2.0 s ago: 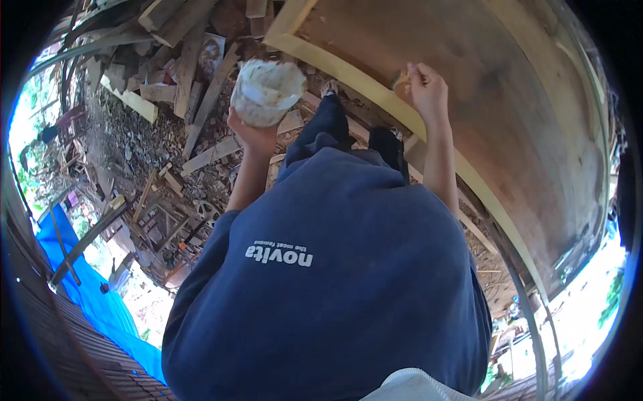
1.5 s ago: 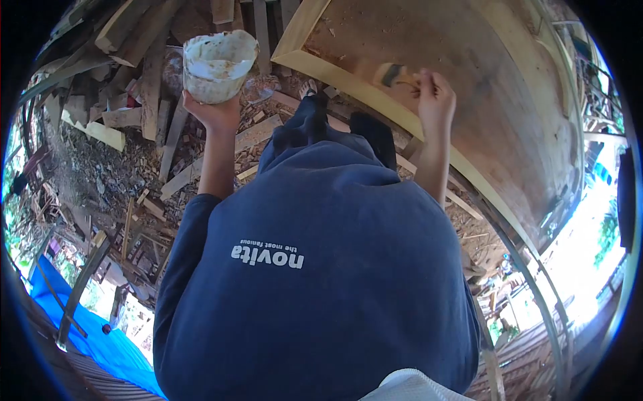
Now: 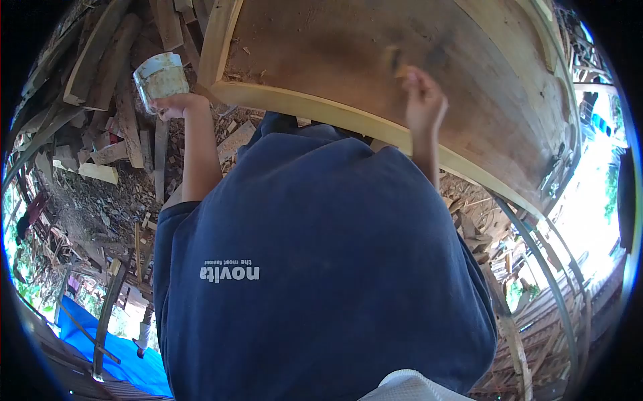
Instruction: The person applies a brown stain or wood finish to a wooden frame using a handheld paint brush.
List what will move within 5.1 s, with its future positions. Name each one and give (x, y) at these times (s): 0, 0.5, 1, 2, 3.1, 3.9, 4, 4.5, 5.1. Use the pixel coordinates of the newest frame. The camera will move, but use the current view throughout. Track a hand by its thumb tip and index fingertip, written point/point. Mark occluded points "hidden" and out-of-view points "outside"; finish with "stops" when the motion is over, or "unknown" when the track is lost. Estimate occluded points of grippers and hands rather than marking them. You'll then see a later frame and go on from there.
wooden-handled paint brush: (398, 66) (427, 43) (430, 15) (336, 5) (249, 23) (244, 20) (238, 41) (269, 35) (277, 64)
left hand: (150, 102)/(159, 113) (152, 91)/(159, 114) (157, 82)/(160, 107) (155, 84)/(159, 105) (154, 87)/(157, 105) (157, 82)/(156, 101) (157, 83)/(156, 102) (157, 81)/(157, 101) (160, 77)/(154, 99)
right hand: (410, 75)/(408, 72) (435, 47)/(433, 44) (423, 22)/(419, 21) (336, 16)/(333, 13) (266, 10)/(261, 7) (255, 18)/(250, 14) (249, 29)/(246, 29) (285, 30)/(280, 31) (278, 49)/(278, 45)

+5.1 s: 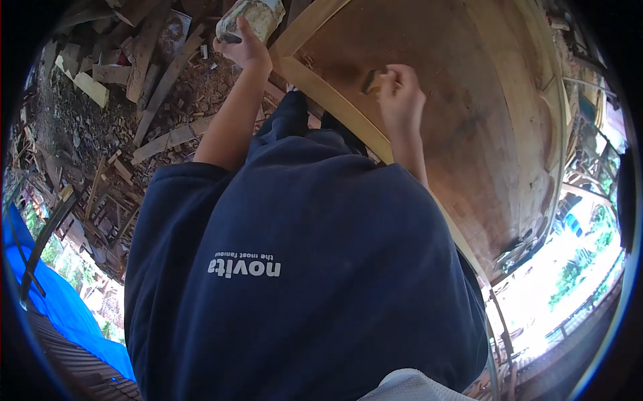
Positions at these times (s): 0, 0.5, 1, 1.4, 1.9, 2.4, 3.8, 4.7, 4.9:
wooden-handled paint brush: (376, 82) (353, 71) (348, 58) (344, 35) (324, 32) (377, 68) (433, 26) outside outside
right hand: (386, 71)/(386, 66) (365, 54)/(368, 52) (355, 51)/(356, 49) (348, 42)/(348, 37) (337, 37)/(338, 31) (413, 61)/(408, 63) (435, 35)/(431, 36) outside outside

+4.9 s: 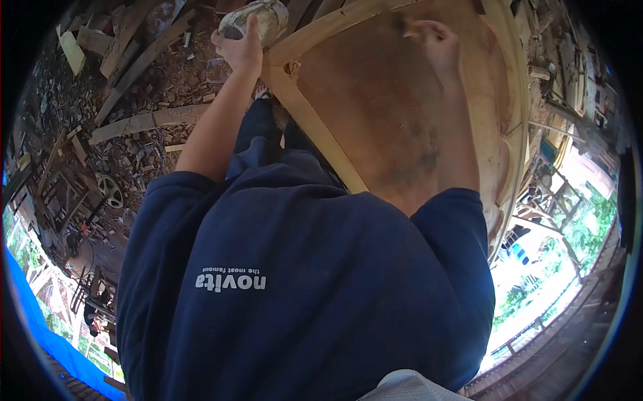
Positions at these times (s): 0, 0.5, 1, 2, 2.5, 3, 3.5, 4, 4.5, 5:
white plastic stain container: (254, 22) (256, 20) (257, 22) (271, 29) (339, 118) (344, 132) hidden hidden hidden hidden
wooden-handled paint brush: (404, 25) (347, 53) (379, 66) (438, 132) (408, 168) (403, 168) (459, 159) (433, 139) (399, 167) (390, 167)
left hand: (257, 18)/(211, 32) (259, 17)/(213, 32) (258, 18)/(215, 33) (228, 31)/(257, 5) (310, 75)/(351, 84) (324, 93)/(360, 101) unknown
right hand: (418, 29)/(413, 25) (376, 46)/(373, 44) (383, 79)/(374, 79) (469, 177)/(463, 168) (405, 192)/(407, 184) (395, 196)/(397, 187) (461, 165)/(459, 159) (437, 150)/(431, 146) (411, 170)/(407, 166) (400, 156)/(395, 161)

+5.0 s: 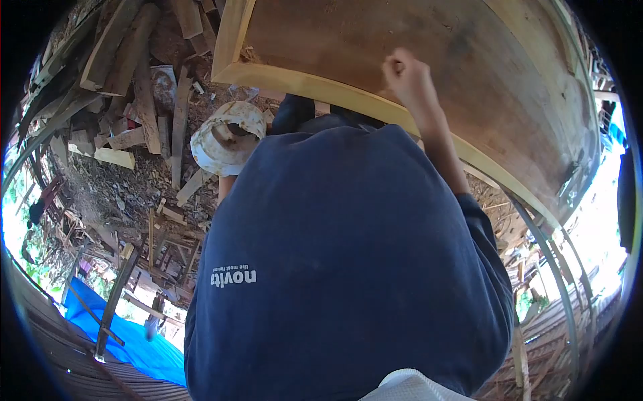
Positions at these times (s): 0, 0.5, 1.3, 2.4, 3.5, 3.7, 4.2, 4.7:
wooden-handled paint brush: (390, 72) (318, 57) (306, 29) outside outside outside outside (203, 46)
right hand: (389, 54)/(392, 63) (325, 44)/(331, 44) (321, 20)/(324, 24) outside/(368, 1) outside outside outside (205, 37)/(207, 43)

